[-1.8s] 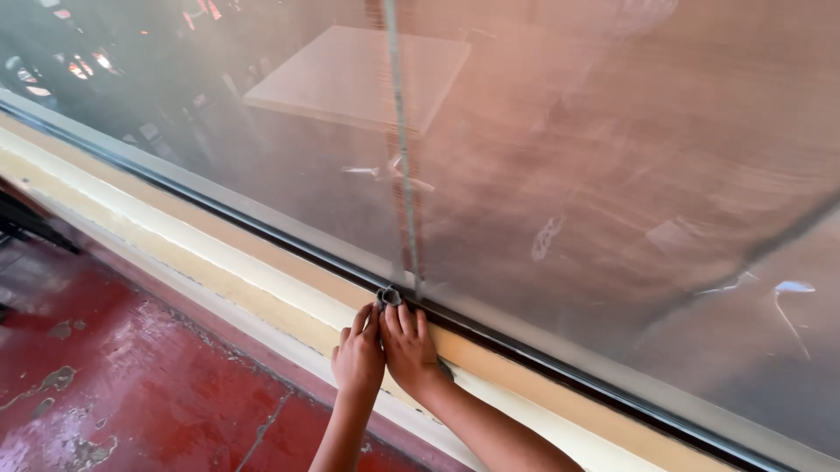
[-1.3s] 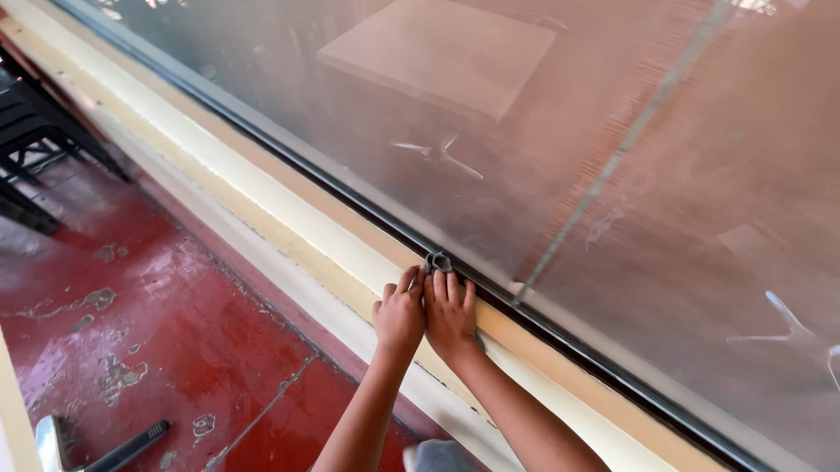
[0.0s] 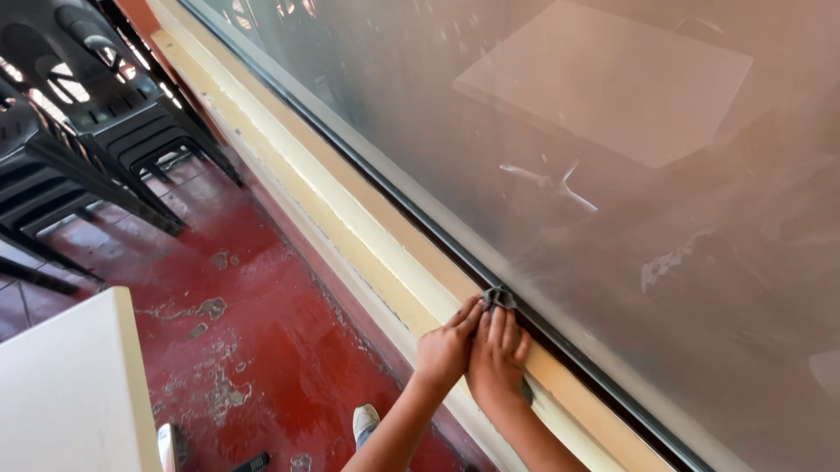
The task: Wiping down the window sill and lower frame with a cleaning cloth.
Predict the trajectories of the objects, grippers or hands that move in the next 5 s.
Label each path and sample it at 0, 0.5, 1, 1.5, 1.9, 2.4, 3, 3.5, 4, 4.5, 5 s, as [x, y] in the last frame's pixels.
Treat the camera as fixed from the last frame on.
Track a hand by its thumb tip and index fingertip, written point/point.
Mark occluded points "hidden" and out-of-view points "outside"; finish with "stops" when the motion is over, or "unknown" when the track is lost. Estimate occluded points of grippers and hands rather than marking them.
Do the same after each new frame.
dark gray cleaning cloth: [496, 302] [431, 227] [477, 271] [450, 262] [440, 257] [440, 233] [414, 220] [378, 186] [378, 188] [357, 173] [384, 197]
left hand: [472, 332]/[481, 301] [410, 251]/[418, 231] [461, 295]/[462, 270] [433, 280]/[434, 251] [422, 246]/[426, 230] [426, 233]/[429, 220] [411, 232]/[413, 212] [376, 201]/[375, 180] [374, 217]/[374, 187] [359, 195]/[355, 171] [373, 216]/[377, 194]
right hand: [479, 342]/[490, 305] [417, 267]/[427, 236] [467, 317]/[479, 275] [438, 314]/[446, 272] [430, 304]/[441, 270] [429, 278]/[442, 245] [409, 259]/[415, 235] [383, 238]/[378, 199] [382, 244]/[382, 198] [358, 229]/[360, 182] [377, 247]/[384, 208]

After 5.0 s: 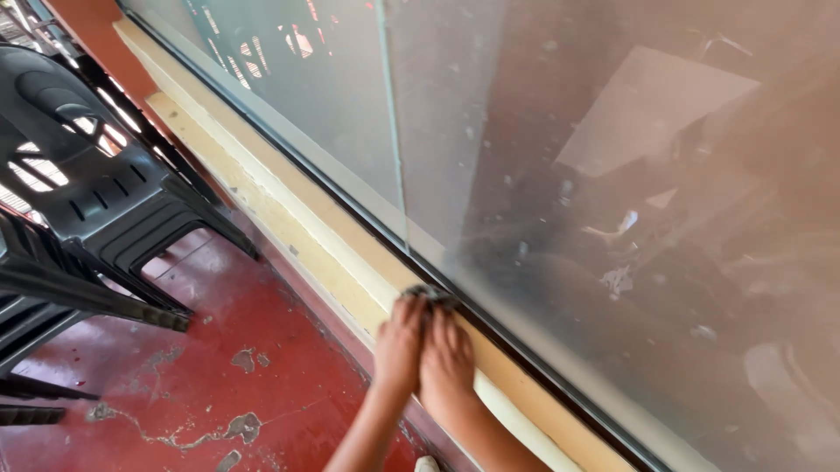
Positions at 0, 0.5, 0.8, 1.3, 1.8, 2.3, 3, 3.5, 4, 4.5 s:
dark gray cleaning cloth: [428, 299] [392, 254] [421, 269] [459, 291] [386, 226] [375, 219] [405, 234] [374, 200] [382, 197] [320, 152]
left hand: [416, 325]/[418, 295] [391, 267]/[394, 250] [413, 296]/[414, 266] [453, 325]/[453, 290] [384, 253]/[383, 224] [378, 243]/[372, 218] [402, 261]/[403, 230] [373, 227]/[371, 196] [381, 222]/[382, 196] [322, 166]/[321, 149]
right hand: [425, 367]/[431, 314] [400, 296]/[395, 261] [420, 333]/[420, 292] [449, 362]/[457, 308] [392, 285]/[389, 238] [379, 275]/[384, 231] [402, 288]/[413, 246] [377, 257]/[379, 213] [379, 251]/[383, 206] [331, 203]/[327, 159]

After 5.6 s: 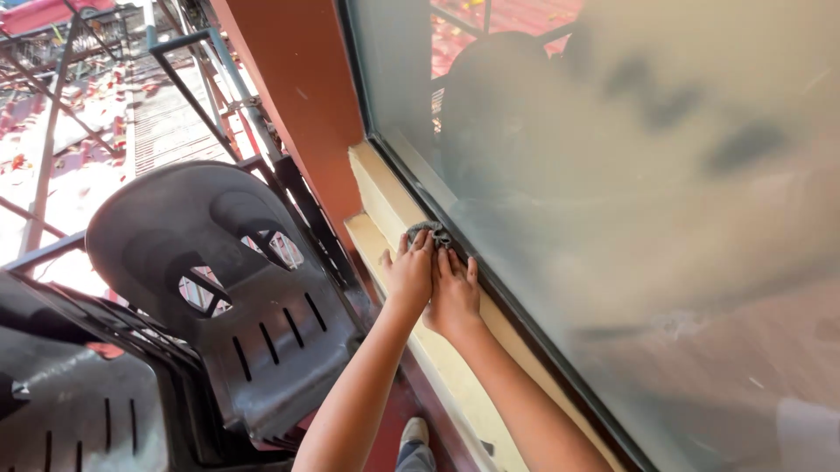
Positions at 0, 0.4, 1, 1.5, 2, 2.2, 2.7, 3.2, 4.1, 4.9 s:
dark gray cleaning cloth: [430, 236] [418, 219] [412, 256] [424, 308] [467, 367] [487, 395] [520, 447] outside outside [483, 427]
left hand: [431, 258]/[429, 233] [417, 239]/[418, 214] [416, 276]/[423, 247] [442, 330]/[450, 295] [486, 401]/[499, 369] [511, 436]/[523, 401] outside/[560, 457] [513, 460]/[533, 435] outside [472, 415]/[488, 402]
right hand: [430, 301]/[434, 249] [418, 280]/[424, 230] [411, 324]/[424, 279] [421, 382]/[446, 335] [462, 449]/[484, 401] outside/[510, 434] outside outside outside [511, 423]/[523, 423]

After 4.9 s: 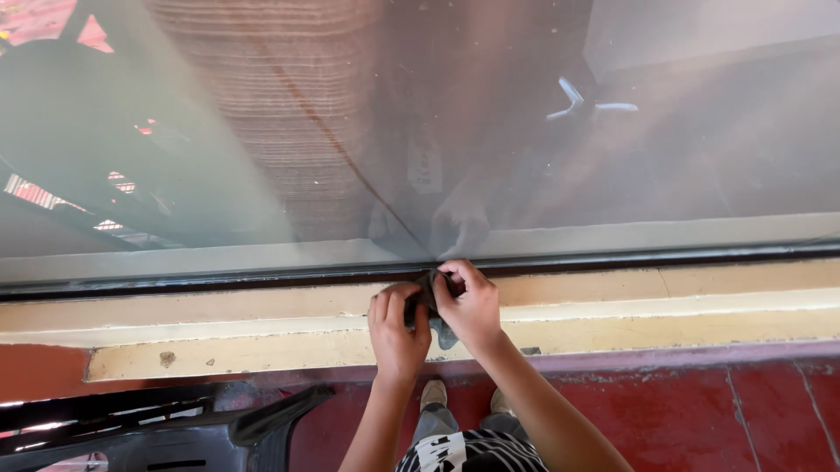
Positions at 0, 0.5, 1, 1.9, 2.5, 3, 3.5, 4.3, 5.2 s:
dark gray cleaning cloth: [430, 302] [417, 293] [419, 277] [532, 268] [651, 284] outside outside outside outside
left hand: [417, 306]/[414, 288] [409, 299]/[408, 274] [422, 298]/[417, 266] [527, 278]/[516, 248] [656, 298]/[666, 270] outside outside outside outside
right hand: [440, 277]/[445, 268] [430, 272]/[436, 273] [433, 298]/[434, 267] [540, 277]/[549, 245] [651, 298]/[674, 270] outside outside outside outside

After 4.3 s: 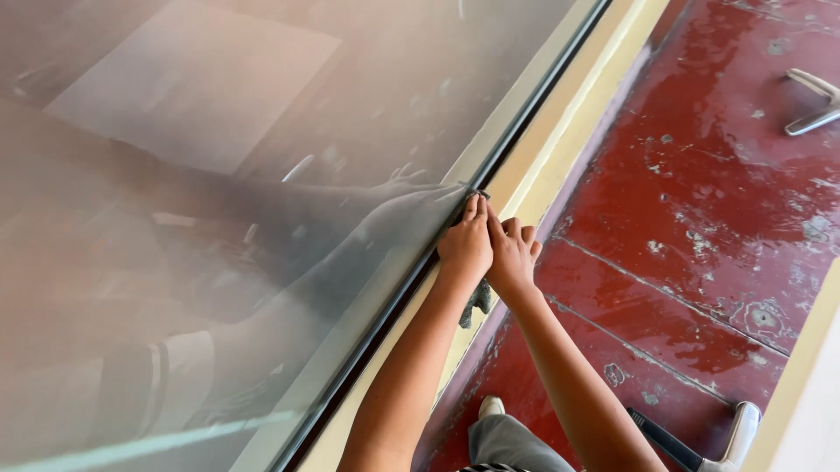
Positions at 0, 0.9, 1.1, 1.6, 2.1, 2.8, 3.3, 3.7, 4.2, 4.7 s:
dark gray cleaning cloth: [478, 282] [524, 268] [527, 270] [547, 242] [554, 153] [518, 135] [512, 149] [512, 124] [483, 211] [549, 273]
left hand: [482, 232]/[476, 195] [531, 211]/[528, 176] [538, 208]/[534, 178] [533, 198]/[527, 160] [540, 210]/[522, 171] [537, 203]/[507, 157] [519, 202]/[492, 183] [523, 207]/[489, 187] [470, 243]/[466, 232] [518, 248]/[523, 249]
right hand: [483, 245]/[487, 202] [523, 232]/[539, 189] [525, 229]/[546, 189] [565, 244]/[552, 251] [526, 177]/[543, 154] [526, 155]/[515, 133] [494, 149]/[499, 144] [497, 86]/[495, 89] [487, 200]/[479, 192] [580, 267]/[541, 239]

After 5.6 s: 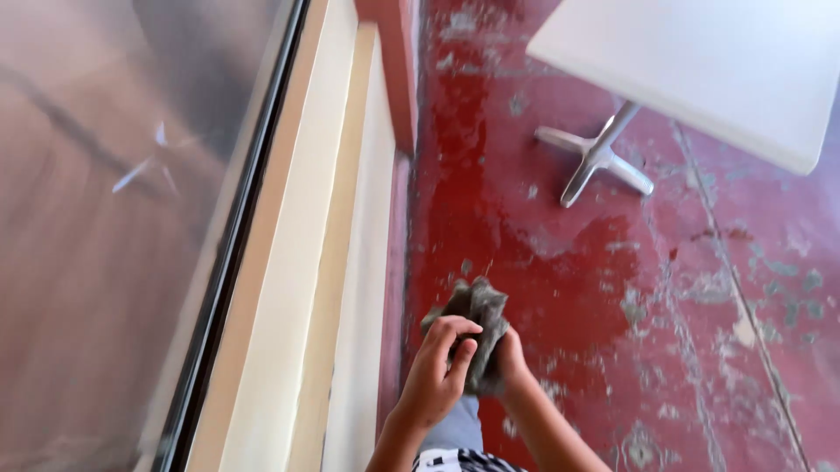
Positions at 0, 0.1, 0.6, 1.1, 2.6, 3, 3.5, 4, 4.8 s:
dark gray cleaning cloth: [475, 325] [484, 309] [490, 241] [459, 198] [473, 129] [462, 161] [453, 160] [473, 183] [459, 216]
left hand: [473, 341]/[475, 329] [482, 311]/[482, 291] [488, 245]/[482, 220] [442, 201]/[436, 183] [468, 148]/[458, 135] [461, 172]/[450, 163] [458, 192]/[451, 187] [454, 187]/[446, 183] [453, 211]/[440, 207]
right hand: [491, 311]/[466, 308] [495, 301]/[467, 298] [517, 229]/[480, 229] [468, 183]/[456, 185] [480, 129]/[473, 135] [471, 155]/[470, 164] [457, 161]/[450, 163] [479, 181]/[474, 182] [471, 213]/[467, 210]

